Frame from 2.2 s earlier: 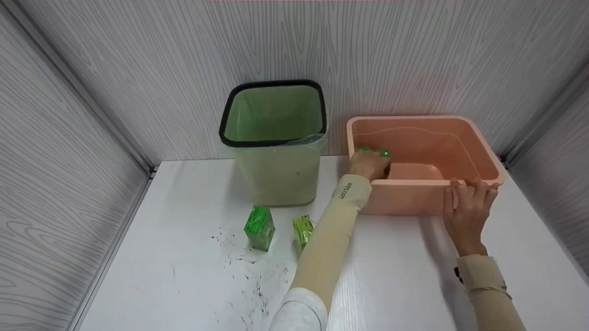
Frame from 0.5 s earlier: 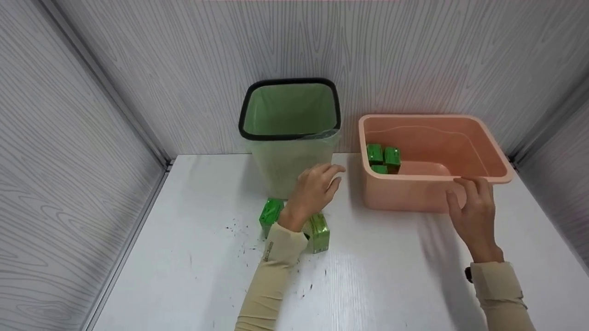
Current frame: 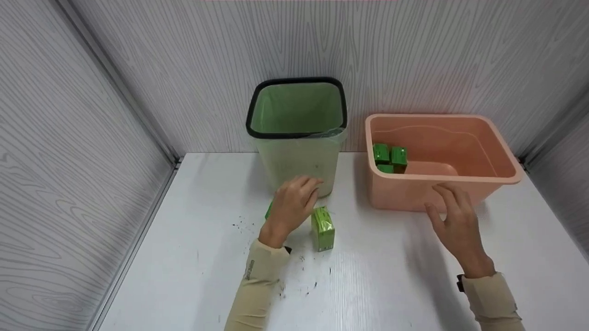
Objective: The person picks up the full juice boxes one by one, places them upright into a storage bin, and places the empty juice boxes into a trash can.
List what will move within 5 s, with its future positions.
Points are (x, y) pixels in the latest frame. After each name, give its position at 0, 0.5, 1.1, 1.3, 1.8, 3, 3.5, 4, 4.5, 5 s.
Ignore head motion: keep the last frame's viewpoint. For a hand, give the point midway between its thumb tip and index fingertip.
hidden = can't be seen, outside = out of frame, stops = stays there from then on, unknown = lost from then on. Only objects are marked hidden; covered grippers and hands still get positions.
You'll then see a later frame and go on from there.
yellow, white and green juice box: (322, 229) (322, 229) (322, 229) (322, 229) (322, 229) (321, 229) (323, 229) (323, 226) (324, 217) (323, 210)
left hand: (317, 182) (292, 190) (266, 169) (260, 157) (255, 142) (265, 143) stops
right hand: (425, 190) (406, 193) (391, 195) (387, 195) (364, 202) (318, 217) (323, 220) (327, 217) (333, 211) (336, 207)

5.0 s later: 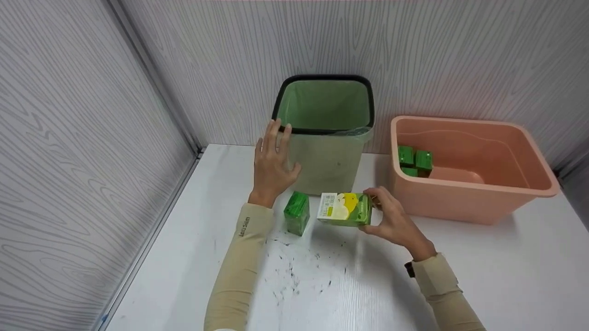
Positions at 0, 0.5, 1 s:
yellow, white and green juice box: (344, 209) (348, 198) (350, 190)
right hand: (357, 206) (363, 199) (365, 195)

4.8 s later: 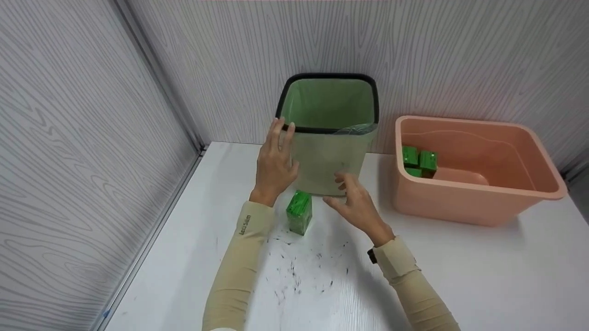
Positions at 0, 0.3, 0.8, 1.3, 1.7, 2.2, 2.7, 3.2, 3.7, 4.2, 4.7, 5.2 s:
green juice box: (299, 212) (299, 212) (299, 212) (298, 212) (302, 211) (310, 209) (312, 209) (317, 205) (325, 191) (328, 183) (330, 178) (333, 172)
right hand: (326, 183) (317, 189) (304, 197) (296, 200) (300, 197) (310, 195) (317, 197) (324, 195) (336, 188) (344, 186) stops

